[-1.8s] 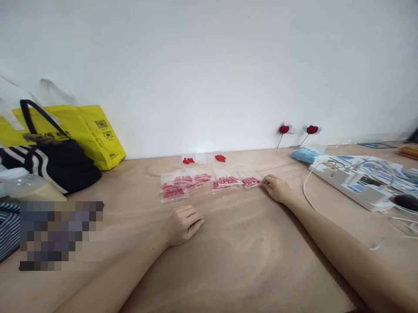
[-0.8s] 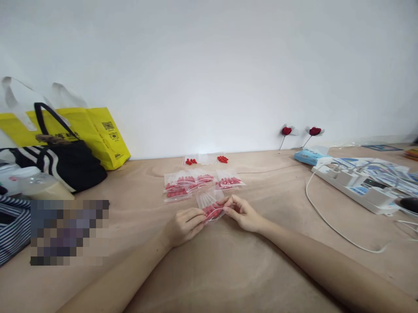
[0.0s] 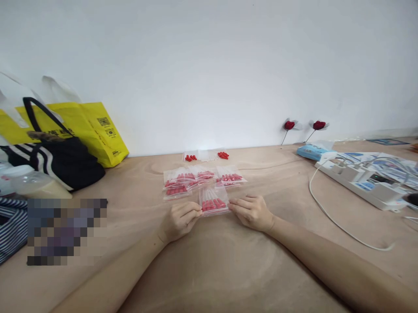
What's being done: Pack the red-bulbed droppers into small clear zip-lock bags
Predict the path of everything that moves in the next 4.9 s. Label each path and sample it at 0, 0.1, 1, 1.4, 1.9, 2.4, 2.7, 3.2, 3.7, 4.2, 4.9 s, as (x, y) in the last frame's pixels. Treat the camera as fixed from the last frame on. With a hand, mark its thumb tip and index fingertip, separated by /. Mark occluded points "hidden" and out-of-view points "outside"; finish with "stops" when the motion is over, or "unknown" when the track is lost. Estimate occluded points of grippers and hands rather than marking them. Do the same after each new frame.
clear zip bag of red droppers: (214, 201) (214, 201) (211, 199) (213, 198) (215, 201) (214, 201) (219, 202) (245, 196) (262, 165) (247, 173) (258, 171)
clear zip bag of red droppers: (205, 174) (205, 174) (205, 174) (205, 174) (205, 174) (205, 174) (205, 174) (205, 174) (207, 174) (207, 174) (208, 182)
left hand: (199, 213)/(200, 218) (200, 212)/(202, 217) (212, 213)/(218, 213) (210, 212)/(215, 212) (209, 213)/(215, 212) (208, 209)/(207, 211) (199, 205)/(192, 210) (196, 195)/(197, 187) (206, 180)/(207, 175) (204, 180)/(205, 174) (206, 188)/(210, 185)
right hand: (235, 209)/(228, 210) (235, 209)/(228, 209) (224, 213)/(217, 212) (225, 212)/(219, 210) (227, 213)/(220, 212) (229, 214)/(220, 215) (236, 209)/(229, 212) (257, 194)/(256, 196) (267, 167)/(271, 169) (256, 182)/(254, 179) (229, 188)/(227, 181)

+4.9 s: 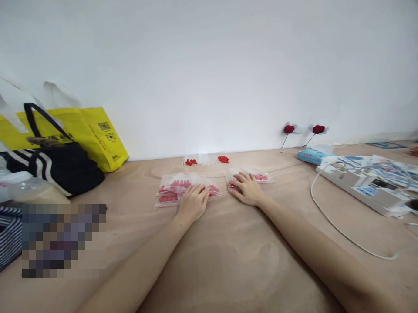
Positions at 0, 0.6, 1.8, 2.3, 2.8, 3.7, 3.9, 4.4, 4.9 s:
clear zip bag of red droppers: (210, 188) (218, 195) (219, 193) (216, 192) (216, 192) (217, 192) (218, 188) (221, 179) (223, 179)
left hand: (208, 194)/(211, 190) (217, 203)/(222, 198) (207, 203)/(210, 205) (220, 204)/(223, 205) (220, 204)/(221, 204) (210, 201)/(203, 203) (208, 202)/(198, 202) (190, 197)/(191, 185) (177, 189)/(182, 186)
right hand: (230, 193)/(229, 186) (231, 202)/(233, 206) (234, 199)/(235, 204) (227, 201)/(227, 204) (227, 202)/(227, 206) (234, 199)/(232, 202) (233, 196)/(232, 199) (232, 180)/(229, 182) (244, 198)/(238, 199)

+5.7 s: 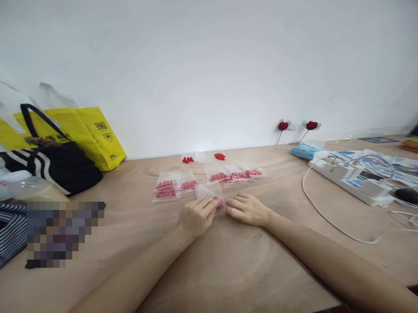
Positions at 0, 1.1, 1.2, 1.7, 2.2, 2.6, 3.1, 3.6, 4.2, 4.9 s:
clear zip bag of red droppers: (211, 196) (213, 197) (212, 197) (212, 195) (212, 195) (214, 194) (213, 193) (211, 193) (211, 194) (202, 179)
left hand: (215, 205)/(220, 203) (200, 210)/(199, 215) (198, 209)/(198, 214) (213, 210)/(214, 209) (215, 210)/(216, 211) (208, 206)/(212, 206) (208, 205)/(210, 205) (215, 208)/(216, 209) (203, 208)/(205, 210) (184, 190)/(188, 191)
right hand: (229, 211)/(227, 212) (230, 207)/(230, 209) (230, 207)/(230, 208) (225, 210)/(226, 210) (224, 210)/(223, 211) (229, 203)/(227, 204) (226, 204)/(225, 205) (222, 208)/(223, 209) (228, 203)/(225, 206) (219, 180)/(216, 182)

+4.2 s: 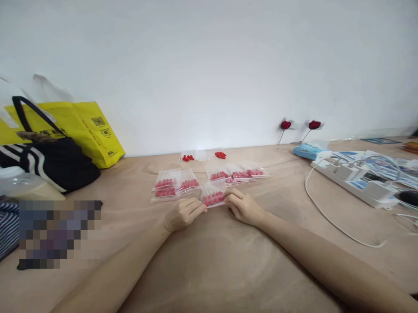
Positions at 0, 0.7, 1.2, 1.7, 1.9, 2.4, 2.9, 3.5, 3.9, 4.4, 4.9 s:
clear zip bag of red droppers: (213, 194) (204, 178) (205, 176) (207, 179) stops
clear zip bag of red droppers: (188, 183) (187, 183) (192, 198) (207, 213) (213, 210) (213, 210) (214, 209) (215, 206) stops
left hand: (204, 208)/(206, 210) (184, 189)/(189, 190) (187, 212)/(192, 213) (207, 230)/(213, 231) (213, 223)/(217, 225) (208, 221)/(214, 218) (211, 231)/(210, 222) (202, 218)/(206, 219) (217, 213)/(220, 213) (218, 214)/(219, 216) (200, 213)/(201, 215)
right hand: (230, 203)/(227, 206) (221, 179)/(218, 181) (216, 178)/(216, 180) (230, 236)/(224, 220) (233, 224)/(226, 218) (232, 228)/(227, 228) (233, 217)/(230, 217) (232, 213)/(228, 212) (229, 212)/(225, 212) (228, 214)/(225, 213) (234, 211)/(231, 213)

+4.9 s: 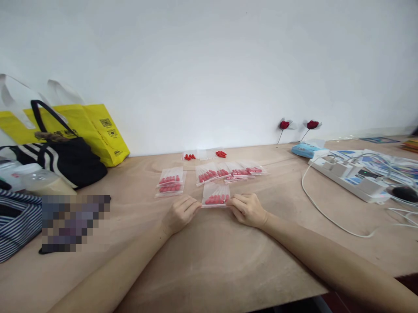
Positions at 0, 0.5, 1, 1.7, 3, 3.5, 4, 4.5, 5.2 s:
clear zip bag of red droppers: (216, 196) (198, 208) (197, 174) (194, 176) stops
clear zip bag of red droppers: (170, 177) (170, 177) (170, 177) (171, 179) (219, 195) (218, 195) (216, 194) (218, 193) (219, 191)
left hand: (201, 207)/(201, 209) (199, 208)/(200, 200) (193, 176)/(194, 169) (168, 182)/(170, 181) (218, 211)/(217, 198) (206, 206)/(214, 203) (206, 206)/(213, 207) (216, 207)/(222, 206) (217, 205)/(221, 205)
right hand: (233, 205)/(230, 207) (226, 219)/(226, 219) (228, 216)/(227, 216) (228, 216)/(227, 215) (232, 206)/(229, 206) (236, 204)/(231, 205) (236, 205)/(231, 206) (231, 205)/(226, 205) (231, 201)/(228, 203)

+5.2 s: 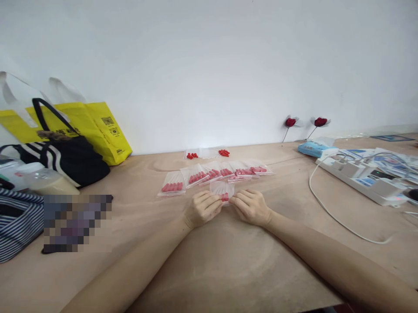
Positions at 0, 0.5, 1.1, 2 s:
clear zip bag of red droppers: (222, 192) (225, 189) (223, 191) (214, 207)
left hand: (220, 205)/(224, 205) (213, 198)/(217, 198) (216, 201)/(220, 202) (213, 203)/(210, 198)
right hand: (234, 202)/(231, 203) (240, 197)/(236, 198) (229, 199)/(226, 200) (233, 216)/(234, 219)

